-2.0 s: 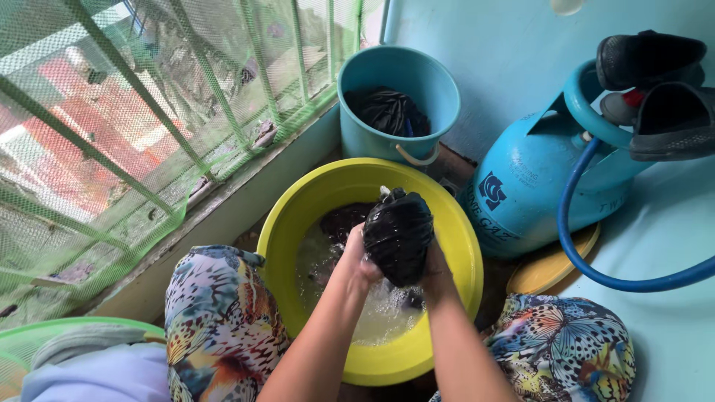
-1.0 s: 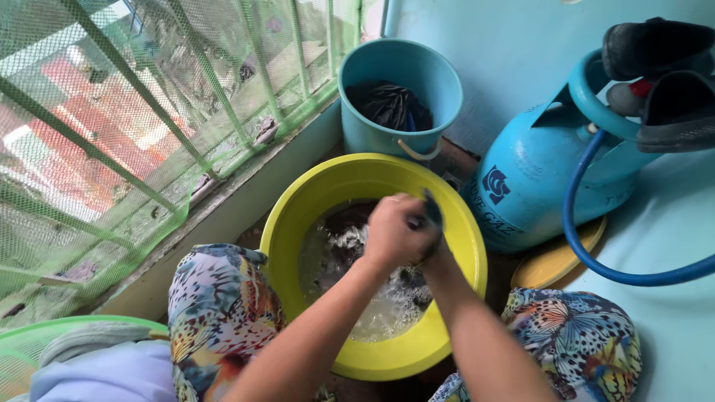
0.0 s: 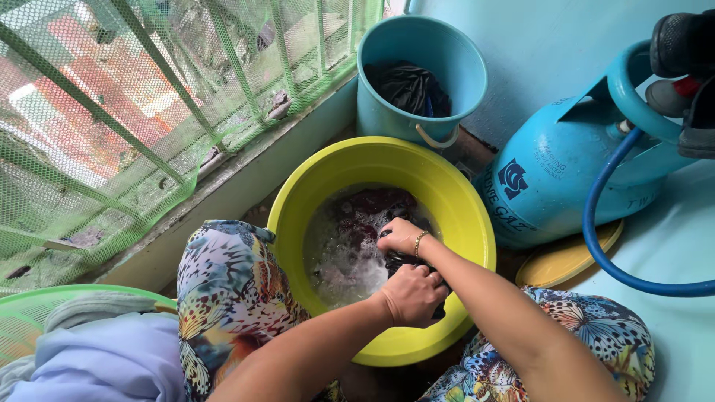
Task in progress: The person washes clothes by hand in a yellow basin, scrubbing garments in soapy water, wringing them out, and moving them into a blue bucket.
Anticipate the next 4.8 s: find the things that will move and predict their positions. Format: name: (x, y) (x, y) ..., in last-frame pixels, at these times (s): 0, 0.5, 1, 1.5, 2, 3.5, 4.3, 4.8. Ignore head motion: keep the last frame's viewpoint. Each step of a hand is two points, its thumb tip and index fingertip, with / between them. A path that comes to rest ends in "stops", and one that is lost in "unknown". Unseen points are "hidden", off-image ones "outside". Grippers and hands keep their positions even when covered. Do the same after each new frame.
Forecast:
black garment: (413, 271) (406, 272) (405, 271) (403, 275) (423, 177) (422, 77) stops
black garment: hidden (413, 222) (413, 222) (413, 222) (413, 222) (419, 206) (415, 216) (427, 199)
left hand: (437, 317)/(437, 294) (433, 319)/(436, 295) (431, 321)/(434, 295) (430, 323)/(432, 298) (404, 128)/(397, 132) (406, 222)/(400, 201) (400, 235)/(403, 211) (416, 162)/(412, 167)
right hand: (382, 247)/(387, 246) (380, 253)/(385, 245) (379, 254)/(383, 252) (380, 255)/(383, 254) (453, 159)/(437, 160) (442, 194)/(433, 181) (420, 191)/(434, 187) (445, 177)/(437, 175)

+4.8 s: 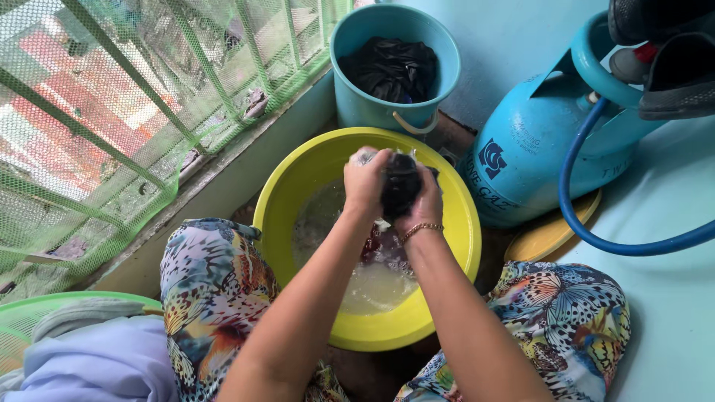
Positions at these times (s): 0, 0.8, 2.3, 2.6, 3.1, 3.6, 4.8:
black garment: (399, 185) (419, 235) (409, 33) (393, 63) stops
maroon garment: (378, 245) (378, 245) (378, 245) (378, 245) (380, 245) (385, 206) (397, 208)
left hand: (389, 151)/(387, 157) (440, 250)/(440, 233) (382, 14)/(376, 20) (375, 123)/(370, 119) (358, 290)/(351, 287) (368, 168)/(373, 169) (367, 188)/(397, 197)
right hand: (418, 164)/(411, 163) (416, 189)/(400, 185) (434, 18)/(436, 17) (434, 103)/(436, 105) (392, 294)/(399, 269) (395, 220)/(395, 211) (432, 184)/(404, 179)

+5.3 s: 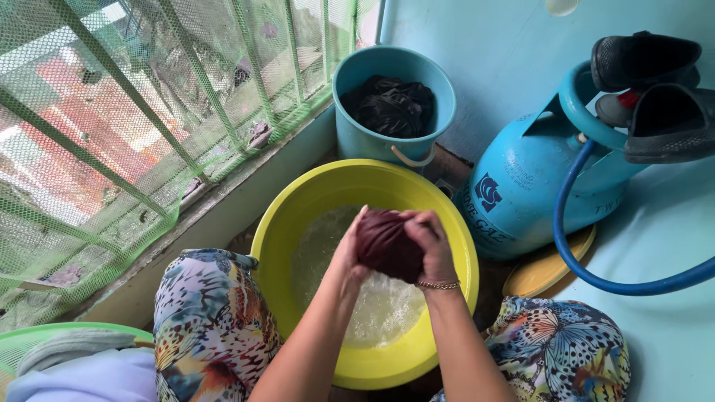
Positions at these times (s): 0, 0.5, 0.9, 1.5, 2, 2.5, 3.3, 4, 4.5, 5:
maroon garment: (390, 245) (436, 236) (400, 280) (382, 305) (381, 310) (406, 255) (387, 94) stops
small gray-pink cloth: hidden (361, 244) (361, 244) (361, 244) (361, 244) (377, 240) (385, 238) (384, 238) (401, 284) (432, 367)
left hand: (364, 205)/(384, 212) (438, 247)/(429, 244) (438, 318)/(435, 316) (419, 329)/(418, 325) (428, 323)/(432, 314) (387, 230)/(387, 232) (371, 262)/(377, 243) (382, 227)/(381, 234) (375, 226)/(393, 236) (410, 269)/(418, 257)
right hand: (414, 226)/(417, 226) (401, 227)/(392, 217) (376, 277)/(388, 272) (365, 296)/(371, 294) (363, 300)/(368, 297) (418, 224)/(412, 230) (397, 240)/(400, 232) (386, 268)/(383, 269) (395, 253)/(397, 236) (411, 249)/(390, 225)

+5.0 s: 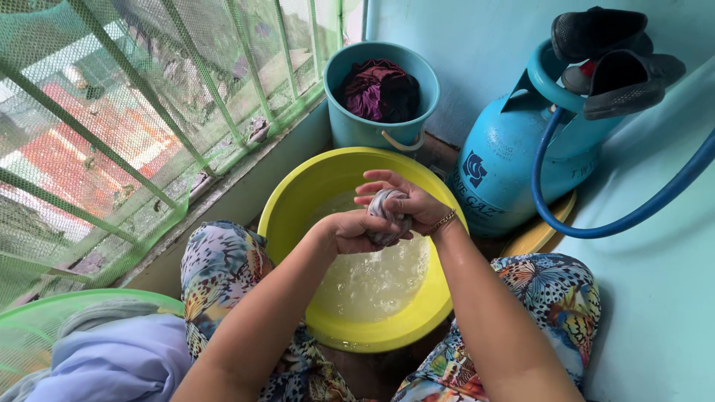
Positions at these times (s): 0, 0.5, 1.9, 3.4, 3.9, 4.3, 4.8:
small gray-pink cloth: (387, 214) (377, 212) hidden hidden hidden (373, 237) (380, 47)
left hand: (393, 225)/(400, 218) (390, 227)/(379, 225) (374, 253)/(370, 260) (372, 258)/(367, 269) (370, 261)/(366, 272) (380, 255)/(365, 232) (372, 93)/(361, 81)
right hand: (389, 200)/(373, 185) (364, 198)/(370, 192) (366, 226)/(369, 229) (366, 235)/(371, 238) (366, 237)/(370, 241) (376, 226)/(379, 221) (414, 74)/(413, 74)

